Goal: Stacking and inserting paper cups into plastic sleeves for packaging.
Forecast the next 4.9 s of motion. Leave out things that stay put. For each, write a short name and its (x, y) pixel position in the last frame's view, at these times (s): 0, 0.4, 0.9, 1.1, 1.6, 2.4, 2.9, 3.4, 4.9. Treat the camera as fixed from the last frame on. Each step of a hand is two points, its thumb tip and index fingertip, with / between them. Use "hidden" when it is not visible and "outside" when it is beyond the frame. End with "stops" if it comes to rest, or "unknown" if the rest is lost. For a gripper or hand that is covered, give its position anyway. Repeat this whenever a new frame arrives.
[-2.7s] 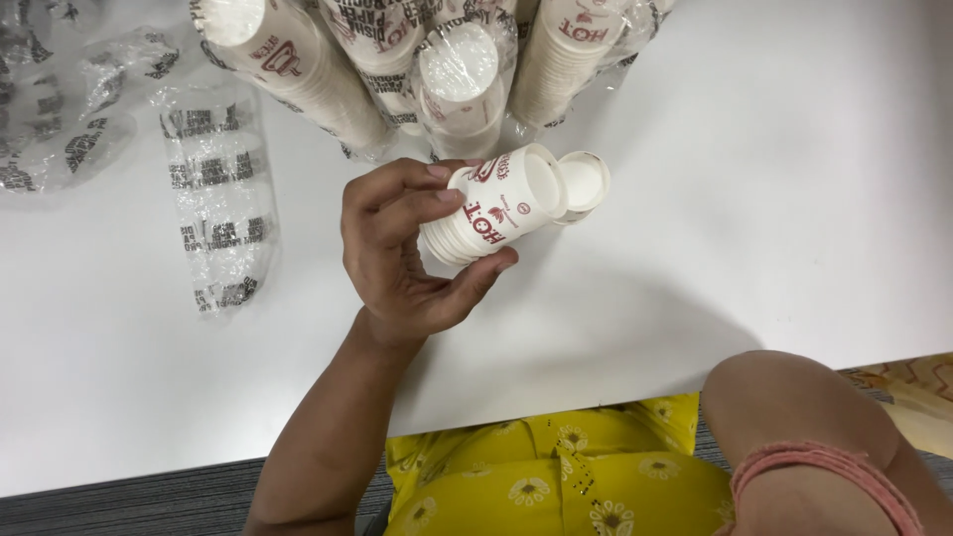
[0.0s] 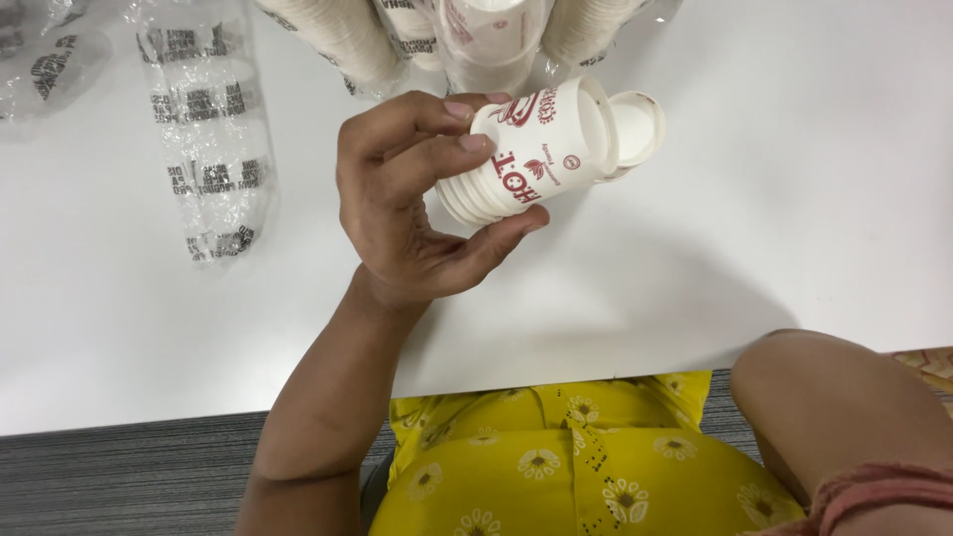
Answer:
short stack of white paper cups: (529, 152) (526, 155) (565, 196) (505, 176) (467, 112) (492, 125) (533, 194) (508, 174) (463, 144)
left hand: (552, 211)/(472, 141) (553, 215)/(471, 142) (593, 243)/(541, 172) (540, 225)/(464, 157) (502, 201)/(408, 106) (523, 204)/(441, 112) (554, 272)/(499, 164) (526, 261)/(447, 160) (510, 201)/(416, 107)

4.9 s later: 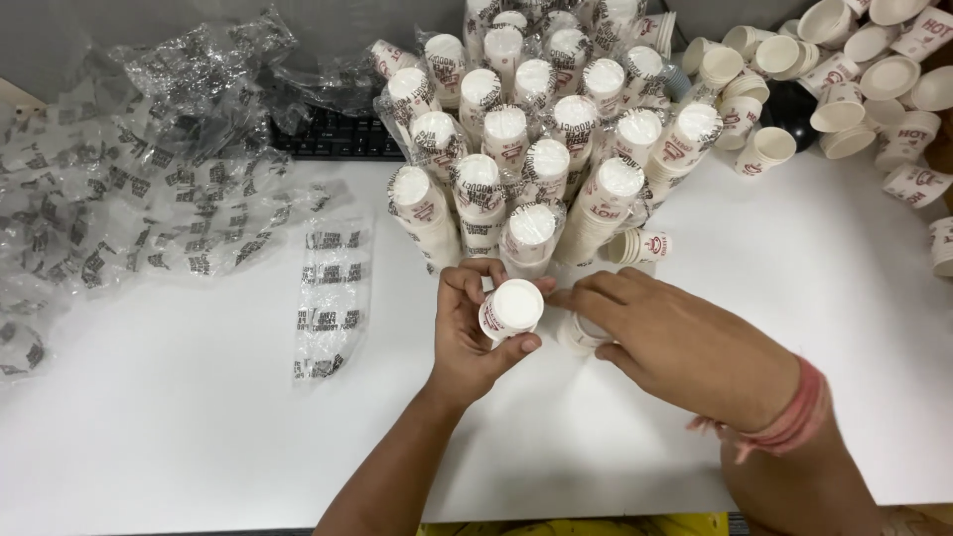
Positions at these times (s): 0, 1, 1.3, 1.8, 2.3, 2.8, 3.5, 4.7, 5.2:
short stack of white paper cups: (511, 311) (597, 334) hidden hidden hidden hidden hidden hidden hidden
tall stack of white paper cups: (581, 333) (582, 338) (588, 337) (588, 342) (563, 345) (565, 344) (573, 340) (591, 335) (591, 332)
few nested white paper cups: (637, 247) (637, 247) (633, 255) (668, 320) (601, 336) (603, 339) (626, 326) (666, 319) hidden
left hand: (536, 341)/(487, 292) (597, 381)/(575, 278) (596, 385)/(580, 276) (589, 414)/(563, 273) (593, 382)/(579, 283) (594, 371)/(578, 282) (592, 366)/(590, 303) (593, 368)/(592, 308) (541, 380)/(537, 282)
right hand: (595, 351)/(558, 304) (676, 303)/(639, 259) (641, 281)/(623, 238) (644, 360)/(631, 283) (609, 371)/(584, 315) (604, 370)/(566, 314) (632, 362)/(604, 299) (652, 354)/(635, 286) (631, 383)/(595, 279)

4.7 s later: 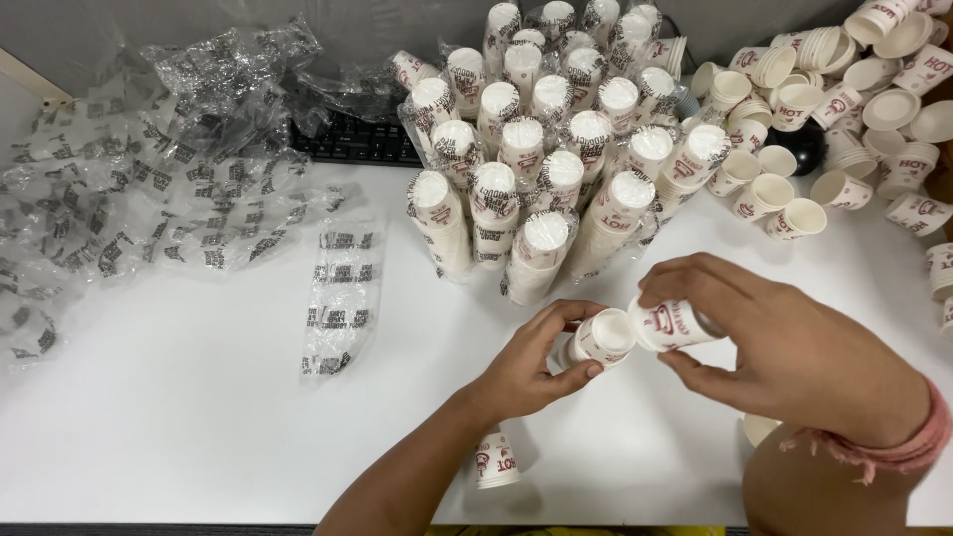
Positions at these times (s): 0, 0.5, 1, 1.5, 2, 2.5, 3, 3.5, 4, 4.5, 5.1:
clear printed plastic sleeve: (341, 298) (341, 298) (341, 298) (341, 298) (332, 316) (450, 373) (563, 436) (576, 441) (553, 411) (612, 289) (591, 346)
nested white cups with red print: (496, 460) (496, 460) (523, 448) (672, 441) (810, 255) stops
left hand: (600, 370)/(601, 312) (552, 377)/(549, 283) (533, 470)/(527, 408) (520, 453)/(519, 392) (372, 356)/(358, 330) (418, 448)/(412, 445) (484, 515)/(509, 492) (565, 466)/(548, 442) (562, 344)/(546, 354) (569, 304)/(560, 337) (542, 351)/(541, 308)
right hand: (659, 356)/(644, 290) (638, 383)/(607, 282) (608, 482)/(575, 452) (667, 462)/(635, 419) (737, 341)/(714, 308) (602, 466)/(607, 437) (606, 437)/(614, 427) (586, 446)/(604, 442) (652, 383)/(670, 382) (629, 332)/(629, 315) (617, 375)/(618, 363)

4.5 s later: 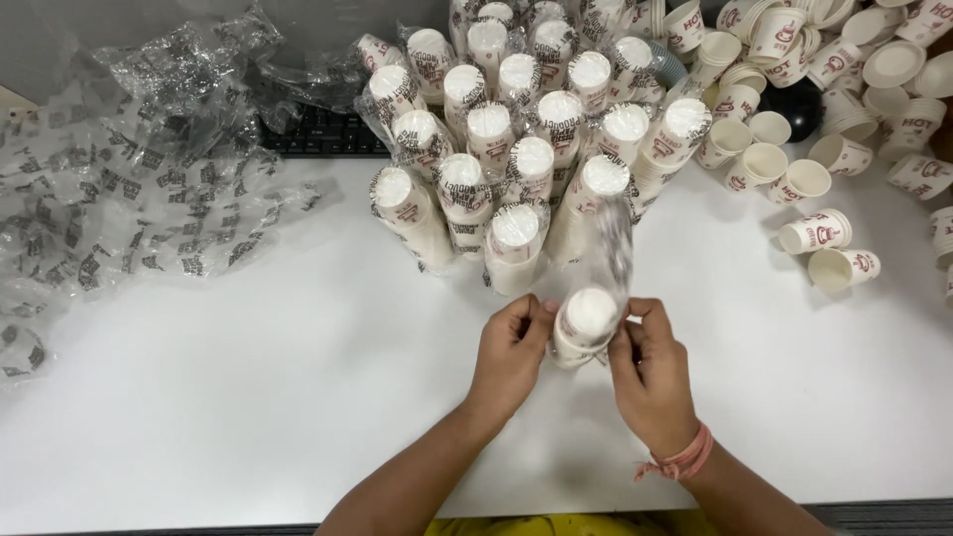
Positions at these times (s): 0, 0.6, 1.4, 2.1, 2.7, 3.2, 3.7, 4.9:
tall stack of white paper cups: (584, 326) (576, 346) (547, 365) (504, 377) (457, 390) (447, 396) (414, 399) (430, 278)
clear printed plastic sleeve: (593, 290) (579, 345) (537, 362) (496, 372) (441, 383) (436, 391) (411, 400) (430, 278)
nested white cups with red print: (815, 234) (815, 234) (815, 234) (815, 234) (815, 234) (815, 234) (815, 234) (590, 376)
left hand: (553, 304)/(545, 338) (531, 350)/(527, 307) (584, 422)/(578, 342) (562, 468)/(553, 358) (565, 461)/(525, 372) (532, 483)/(507, 391) (494, 400)/(465, 355) (578, 414)/(563, 339)
right hand: (617, 329)/(616, 312) (611, 370)/(612, 357) (596, 435)/(614, 415) (583, 465)/(597, 466) (537, 444)/(540, 426) (546, 473)/(548, 463) (512, 422)/(532, 426) (598, 388)/(595, 357)

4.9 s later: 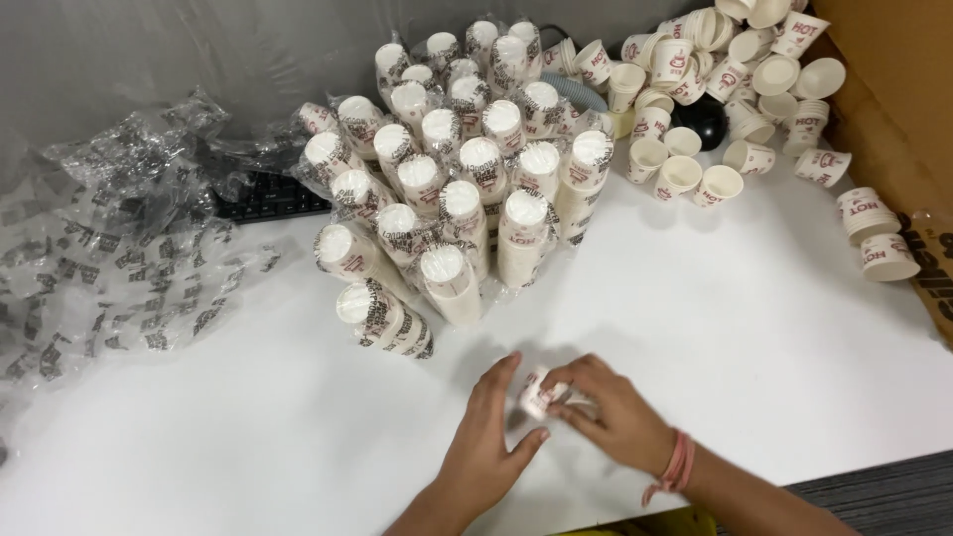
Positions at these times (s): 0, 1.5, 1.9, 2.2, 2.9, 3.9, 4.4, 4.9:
nested white cups with red print: (542, 393) (499, 389) (503, 422) (475, 406) (496, 378) hidden hidden hidden
white paper cup with red print: hidden (535, 340) (510, 358) (510, 358) (510, 358) (510, 358) (510, 358) hidden
small stack of paper cups: hidden hidden hidden hidden hidden (522, 434) (518, 413) (468, 374)
left hand: (542, 431)/(519, 360) (527, 403)/(511, 355) (529, 442)/(515, 374) (517, 427)/(495, 355) (520, 407)/(464, 334) (531, 436)/(515, 387) (536, 447)/(503, 376) (490, 407)/(455, 353)
right hand: (561, 403)/(553, 373) (548, 366)/(537, 327) (539, 443)/(523, 400) (559, 384)/(557, 342) (523, 401)/(515, 372) (545, 394)/(519, 401) (522, 443)/(512, 396) (532, 386)/(527, 336)

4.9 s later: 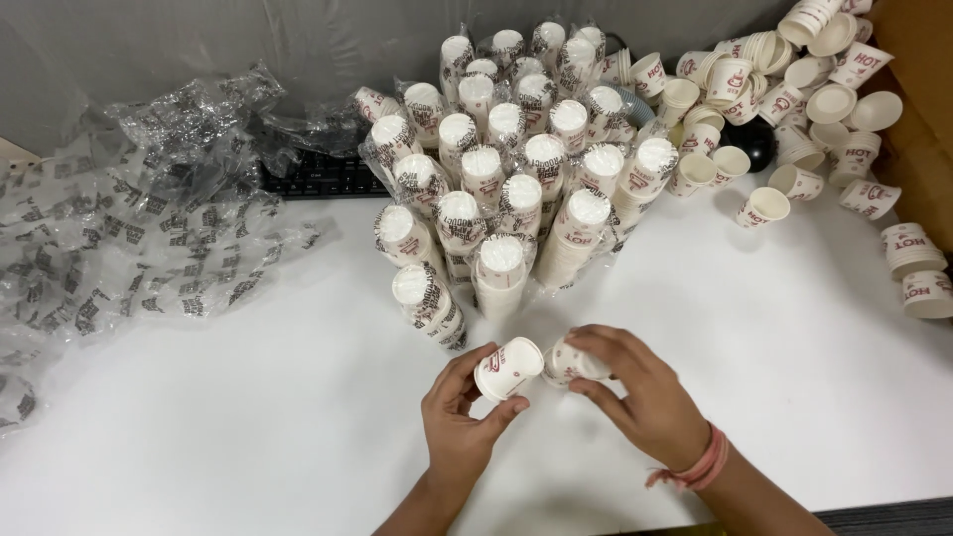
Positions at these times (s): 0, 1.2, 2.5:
small stack of paper cups: (508, 369) (552, 409) (568, 373)
white paper cup with red print: (691, 176) (691, 176) (621, 345)
left hand: (529, 403)/(495, 347) (545, 459)/(516, 352) (558, 400)/(541, 349)
right hand: (574, 385)/(573, 336) (553, 443)/(542, 389) (618, 346)/(637, 305)

